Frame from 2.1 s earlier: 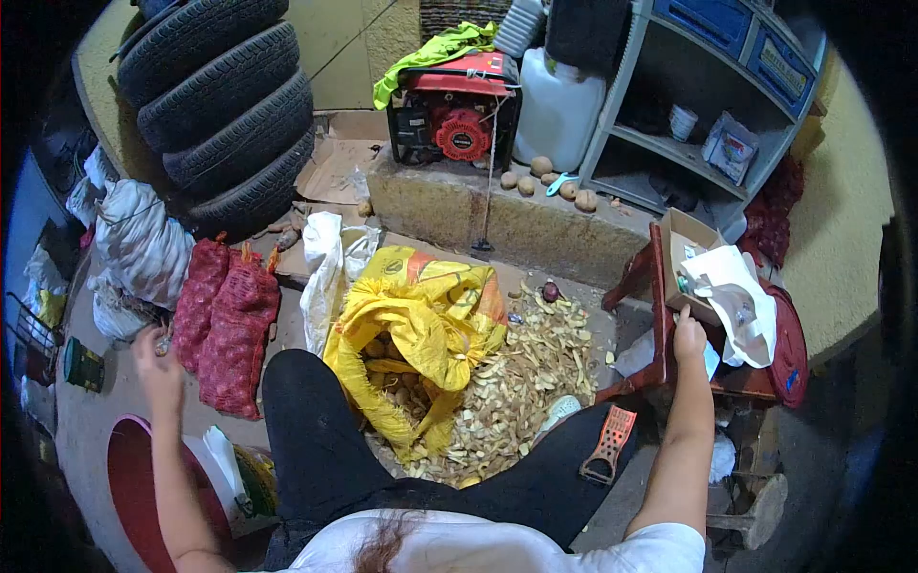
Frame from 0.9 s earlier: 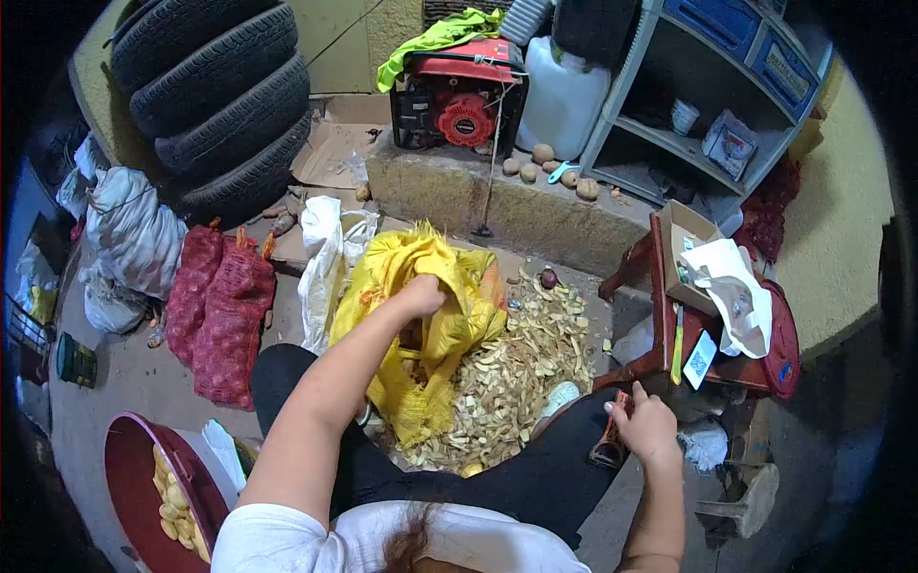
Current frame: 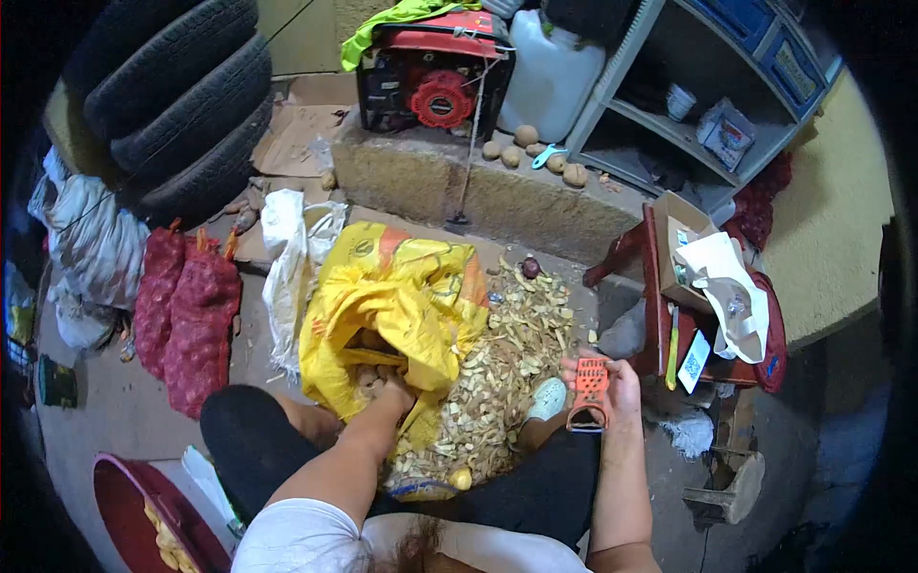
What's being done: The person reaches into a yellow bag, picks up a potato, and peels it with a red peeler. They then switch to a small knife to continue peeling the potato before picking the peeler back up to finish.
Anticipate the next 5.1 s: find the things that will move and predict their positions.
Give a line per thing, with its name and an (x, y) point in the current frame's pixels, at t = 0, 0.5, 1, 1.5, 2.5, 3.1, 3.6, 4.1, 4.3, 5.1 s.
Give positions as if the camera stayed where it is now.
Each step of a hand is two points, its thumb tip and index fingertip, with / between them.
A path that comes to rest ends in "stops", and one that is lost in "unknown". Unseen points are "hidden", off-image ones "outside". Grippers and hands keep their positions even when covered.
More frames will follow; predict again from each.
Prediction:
orange-red peeler: (590, 393) (578, 383) (560, 375) (529, 353) (488, 316) (491, 323) (486, 301) (480, 312) (483, 315) (490, 314)
potato: hidden hidden hidden (440, 383) (453, 356) (450, 355) (457, 372) (458, 371) (458, 374) (465, 379)
left hand: (414, 394)/(409, 381) (389, 400)/(396, 388) (407, 409)/(396, 406) (420, 403)/(439, 349) (445, 342)/(457, 338) (441, 342)/(454, 342) (449, 348)/(467, 350) (447, 346)/(466, 347) (446, 346)/(468, 350) (452, 351)/(473, 359)
right hand: (609, 362)/(583, 353) (591, 346)/(579, 344) (585, 347)/(576, 345) (564, 342)/(549, 330) (503, 294)/(517, 300) (512, 301)/(521, 302) (517, 300)/(512, 284) (485, 313)/(513, 302) (487, 317)/(517, 307) (506, 308)/(527, 306)

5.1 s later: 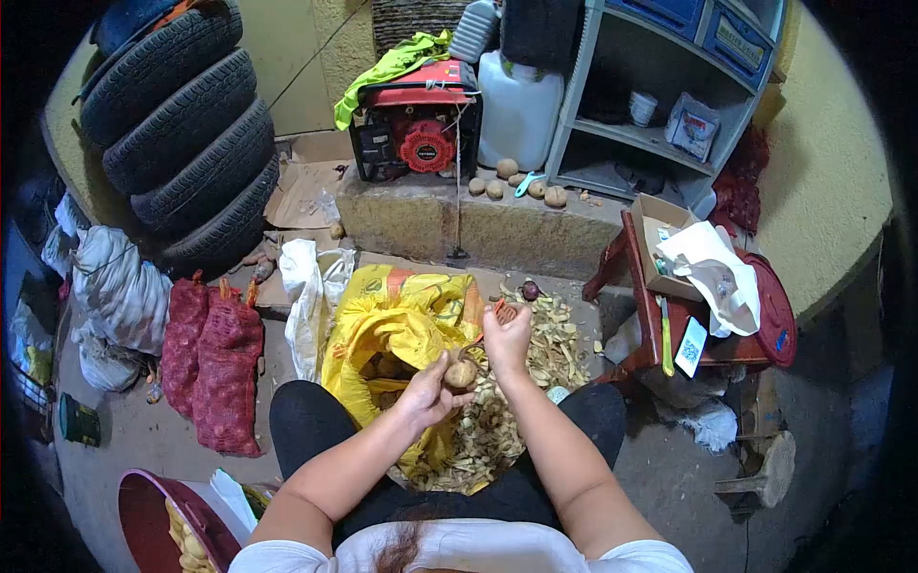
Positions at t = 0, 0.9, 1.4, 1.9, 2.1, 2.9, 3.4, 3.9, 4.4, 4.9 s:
orange-red peeler: (488, 329) (511, 323) (486, 336) (492, 331) (478, 342) (531, 312) hidden hidden hidden (499, 364)
left hand: (445, 350)/(465, 357) (439, 354)/(454, 355) (452, 363)/(462, 369) (440, 353)/(461, 354) (444, 353)/(461, 355) (422, 365)/(424, 359) (411, 349)/(415, 349) (401, 354)/(404, 352) (399, 357)/(403, 356) (408, 359)/(414, 358)
right hand: (487, 310)/(507, 308) (515, 298)/(534, 298) (489, 310)/(504, 310) (498, 303)/(511, 307) (481, 311)/(499, 310) (536, 292)/(532, 303) (484, 365)/(496, 363) (477, 365)/(484, 363) (473, 368)/(476, 369) (497, 344)/(496, 346)

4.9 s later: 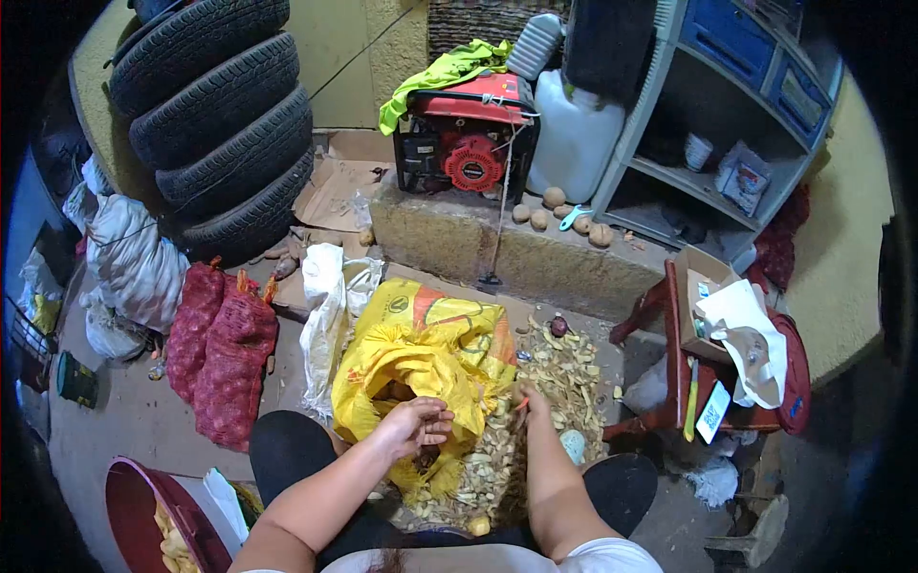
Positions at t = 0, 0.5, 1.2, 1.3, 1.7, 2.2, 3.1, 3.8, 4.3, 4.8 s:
orange-red peeler: (521, 405) (492, 465) (501, 411) (498, 410) (519, 389) (513, 396) (524, 392) (512, 399) (529, 389) (501, 412)
potato: hidden (457, 447) (481, 435) (477, 439) (474, 443) (471, 435) (473, 430) (489, 441) (476, 430) (484, 441)
left hand: (432, 404)/(439, 403) (452, 411)/(477, 439) (465, 411)/(489, 417) (465, 411)/(489, 419) (473, 418)/(486, 423) (464, 413)/(484, 424) (465, 409)/(485, 418) (478, 419)/(494, 428) (466, 409)/(487, 416) (474, 414)/(493, 425)
right hand: (521, 386)/(520, 387) (469, 471)/(471, 429) (518, 372)/(524, 383) (514, 371)/(519, 382) (541, 359)/(544, 371) (531, 360)/(532, 373) (540, 357)/(540, 371) (532, 366)/(531, 376) (546, 359)/(545, 371) (519, 376)/(526, 386)

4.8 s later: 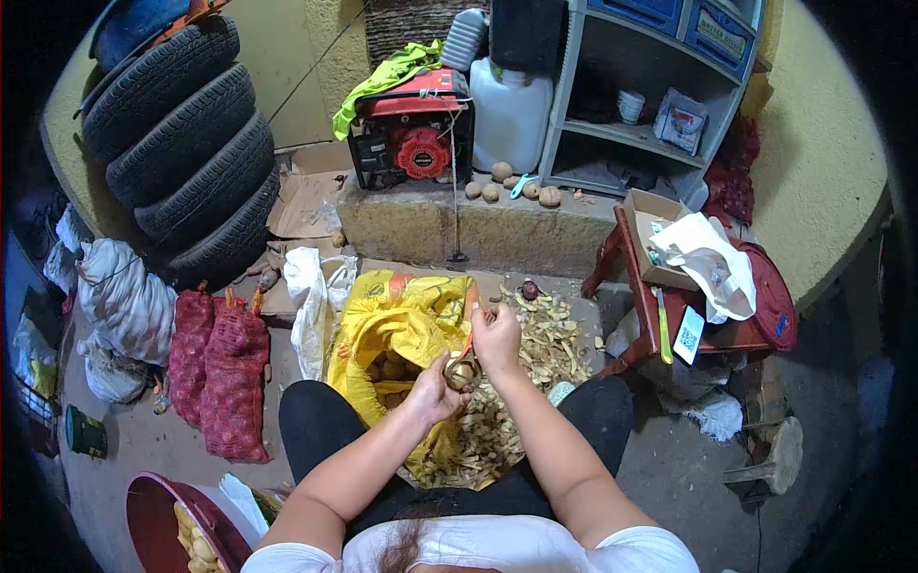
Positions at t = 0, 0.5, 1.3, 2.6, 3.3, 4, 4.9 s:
orange-red peeler: (469, 344) (500, 322) (469, 342) (512, 323) (484, 337) (475, 342) (484, 335)
left hand: (448, 352)/(466, 359) (446, 356)/(463, 362) (443, 353)/(463, 363) (474, 402)/(471, 359) (484, 395)/(481, 364) (448, 351)/(465, 362) (443, 347)/(463, 349)
right hand: (477, 307)/(487, 318) (508, 298)/(508, 313) (479, 307)/(486, 320) (526, 294)/(531, 309) (495, 304)/(501, 316) stops

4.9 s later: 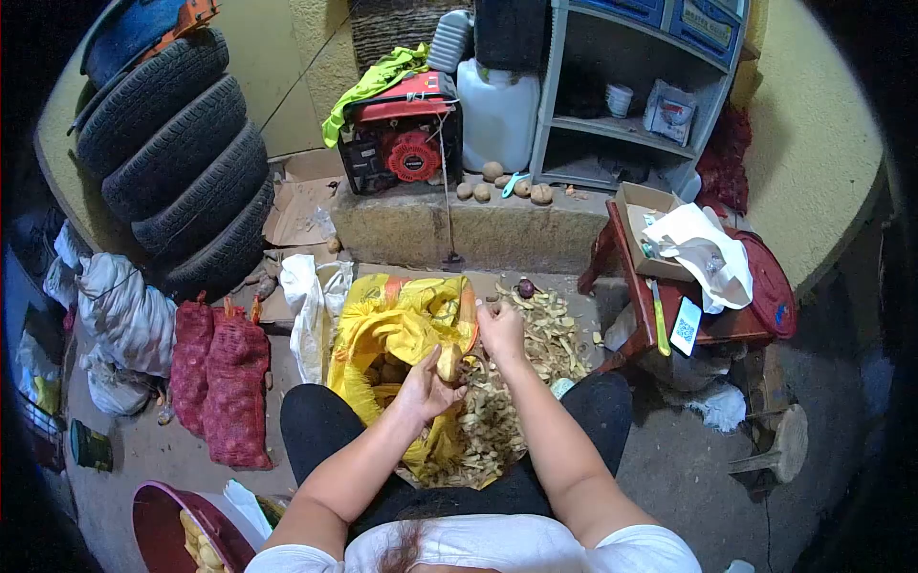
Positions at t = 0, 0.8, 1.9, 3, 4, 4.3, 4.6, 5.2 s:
orange-red peeler: (476, 334) (464, 340) (468, 349) (478, 377) (473, 342) (473, 339) (475, 342) (482, 335)
potato: (449, 362) (453, 372) (462, 379) (442, 362) (462, 374) stops
left hand: (436, 346)/(456, 348) (442, 346)/(463, 355) (476, 401)/(470, 362) (447, 380)/(451, 350) (469, 392)/(466, 355) stops
right hand: (481, 301)/(491, 315) (471, 304)/(485, 312) (473, 308)/(486, 319) (453, 353)/(444, 348) (484, 301)/(492, 313) (485, 300)/(491, 313) (488, 301)/(493, 314) (492, 299)/(498, 317)

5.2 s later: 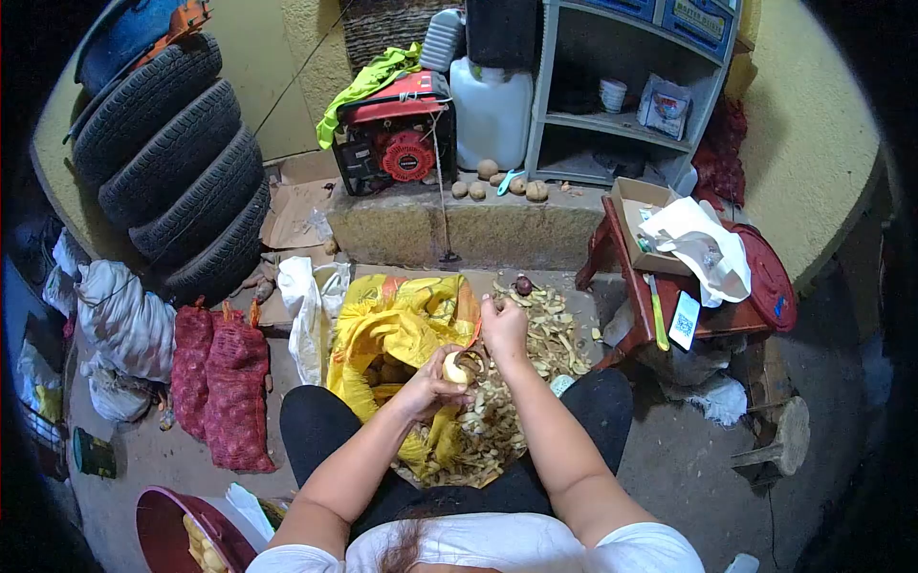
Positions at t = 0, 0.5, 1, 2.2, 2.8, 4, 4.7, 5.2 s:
orange-red peeler: (478, 334) (472, 344) (471, 342) (474, 339) (480, 327) (486, 333) (577, 414) (593, 416)
potato: (458, 370) (460, 375) (461, 378) (461, 373) (446, 365) (436, 361) (442, 369) (449, 372)
left hand: (463, 390)/(465, 352) (470, 398)/(473, 359) (477, 401)/(472, 365) (465, 389)/(467, 358) (432, 348)/(457, 351) (422, 339)/(449, 348) (434, 349)/(458, 359) (439, 350)/(468, 362)
right hand: (487, 297)/(494, 315) (479, 300)/(489, 315) (477, 298)/(487, 314) (483, 297)/(492, 309) (489, 291)/(496, 306) (482, 301)/(488, 317) (586, 377)/(601, 376) (604, 368)/(613, 362)

